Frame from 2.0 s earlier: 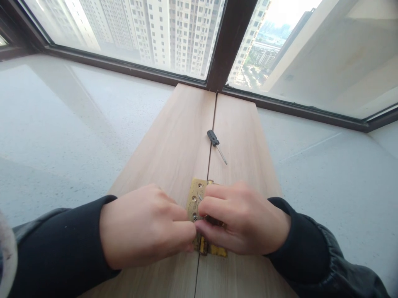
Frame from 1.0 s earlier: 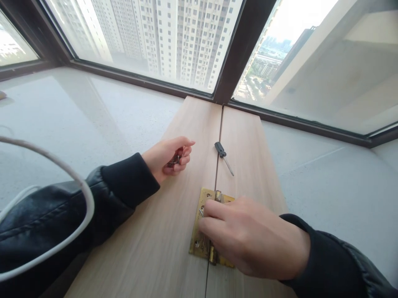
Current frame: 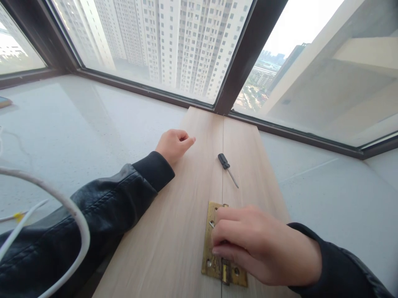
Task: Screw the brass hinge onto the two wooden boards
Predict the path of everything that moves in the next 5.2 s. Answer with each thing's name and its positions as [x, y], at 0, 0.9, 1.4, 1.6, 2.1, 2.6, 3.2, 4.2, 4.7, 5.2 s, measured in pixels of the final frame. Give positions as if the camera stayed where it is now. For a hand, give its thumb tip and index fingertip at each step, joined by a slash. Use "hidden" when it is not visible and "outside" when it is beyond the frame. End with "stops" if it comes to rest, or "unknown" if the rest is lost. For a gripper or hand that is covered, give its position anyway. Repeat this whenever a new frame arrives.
brass hinge: [224, 243] [224, 243] [224, 243] [224, 243] [226, 244] [231, 246] [237, 210] [241, 247] [239, 240] [234, 221]
metal screw: hidden [211, 175] [223, 198] stops
left hand: [198, 139]/[187, 148] [203, 124]/[209, 139] [217, 237]/[216, 187] [205, 293]/[217, 205] [205, 287]/[220, 207] [202, 264]/[222, 226] [221, 238]/[213, 192] [226, 294]/[204, 263] [232, 283]/[206, 249] [238, 253]/[200, 237]
right hand: [217, 242]/[221, 248] [203, 154]/[205, 152] [253, 225]/[243, 199] [252, 285]/[248, 204] [241, 280]/[241, 218] [257, 218]/[250, 214] [263, 207]/[264, 212] [277, 253]/[272, 248] [270, 236]/[274, 240] [251, 229]/[256, 234]

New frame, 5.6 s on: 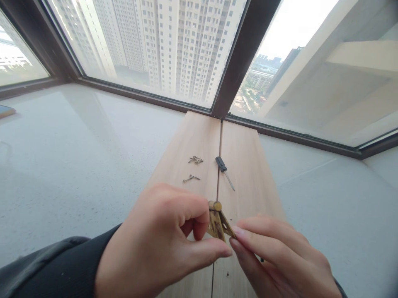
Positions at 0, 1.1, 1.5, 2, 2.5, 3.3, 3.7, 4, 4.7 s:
brass hinge: [219, 222] [206, 213] [205, 212] [214, 206] [219, 205] [216, 250] stops
left hand: [224, 243]/[192, 244] [211, 220]/[184, 211] [207, 217]/[184, 215] [200, 198]/[186, 198] [198, 196]/[195, 209] [205, 206]/[201, 212] outside/[184, 275] [212, 278]/[184, 276] [205, 274]/[186, 277]
right hand: [241, 233]/[236, 236] [228, 230]/[221, 219] [231, 234]/[216, 225] [235, 217]/[233, 218] [250, 209]/[260, 210] [235, 212]/[240, 208] [239, 206]/[238, 206] [241, 229]/[239, 220] [234, 219]/[242, 223]

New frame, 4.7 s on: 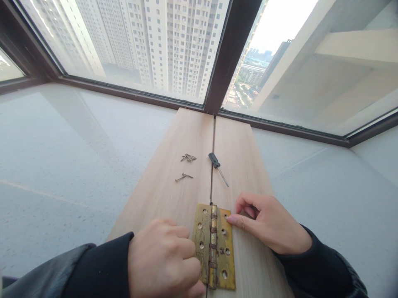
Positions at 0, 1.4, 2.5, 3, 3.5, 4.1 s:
metal screw: [211, 202] [211, 201] [212, 192] [212, 190] [213, 193] [212, 184]
left hand: [201, 273]/[181, 278] [202, 261]/[180, 272] [199, 258]/[180, 269] stops
right hand: [229, 215]/[238, 218] [207, 196]/[216, 201] [210, 190]/[217, 192] [210, 191]/[215, 191] [211, 190]/[216, 194] [215, 183]/[218, 182]

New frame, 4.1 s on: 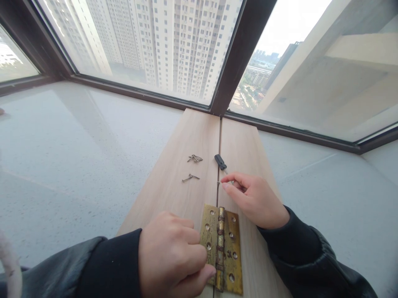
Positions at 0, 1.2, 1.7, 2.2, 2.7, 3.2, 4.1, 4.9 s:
metal screw: [218, 186] [218, 191] [218, 190] [219, 190] [219, 195] [220, 193] [261, 156] [262, 153]
left hand: [207, 262]/[187, 269] [171, 160]/[167, 147] [178, 169]/[174, 150] [181, 167]/[174, 148] [181, 168]/[176, 151] stops
right hand: [221, 185]/[224, 184] [216, 191]/[220, 187] [217, 190]/[220, 187] [216, 190]/[220, 188] [217, 195]/[221, 194] [218, 193]/[223, 191] [266, 154]/[267, 151] [266, 151]/[264, 149]

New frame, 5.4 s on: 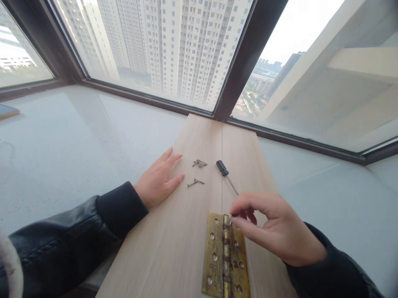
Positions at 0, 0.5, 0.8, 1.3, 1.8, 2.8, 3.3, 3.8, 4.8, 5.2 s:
metal screw: [230, 220] [220, 220] [218, 218] stops
metal screw: [192, 184] [192, 184] [192, 184] [192, 184] [192, 184] [192, 184] [192, 184] [205, 212] [210, 227] [205, 206]
right hand: [236, 217]/[233, 222] [227, 214]/[226, 222] [227, 212]/[226, 223] [226, 211]/[226, 221] [225, 215]/[219, 218] [220, 213]/[217, 213] [220, 213]/[219, 217] [226, 214]/[218, 213] [222, 215]/[219, 218] [239, 185]/[243, 192]

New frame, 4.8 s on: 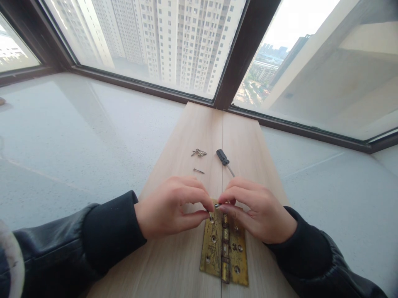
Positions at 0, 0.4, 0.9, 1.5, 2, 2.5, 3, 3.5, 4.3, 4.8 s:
metal screw: [210, 215] [205, 195] [213, 218] stops
left hand: [208, 212]/[214, 214] [203, 194]/[206, 195] [212, 218]/[220, 222] [217, 223]/[217, 225] [215, 222]/[228, 223] [221, 219]/[211, 221] [224, 219]/[218, 222] [213, 224]/[225, 227] [222, 229]/[217, 218] [218, 223]/[221, 223]
right hand: [223, 203]/[220, 206] [241, 173]/[245, 180] [236, 179]/[238, 186] [235, 181]/[235, 187] stops

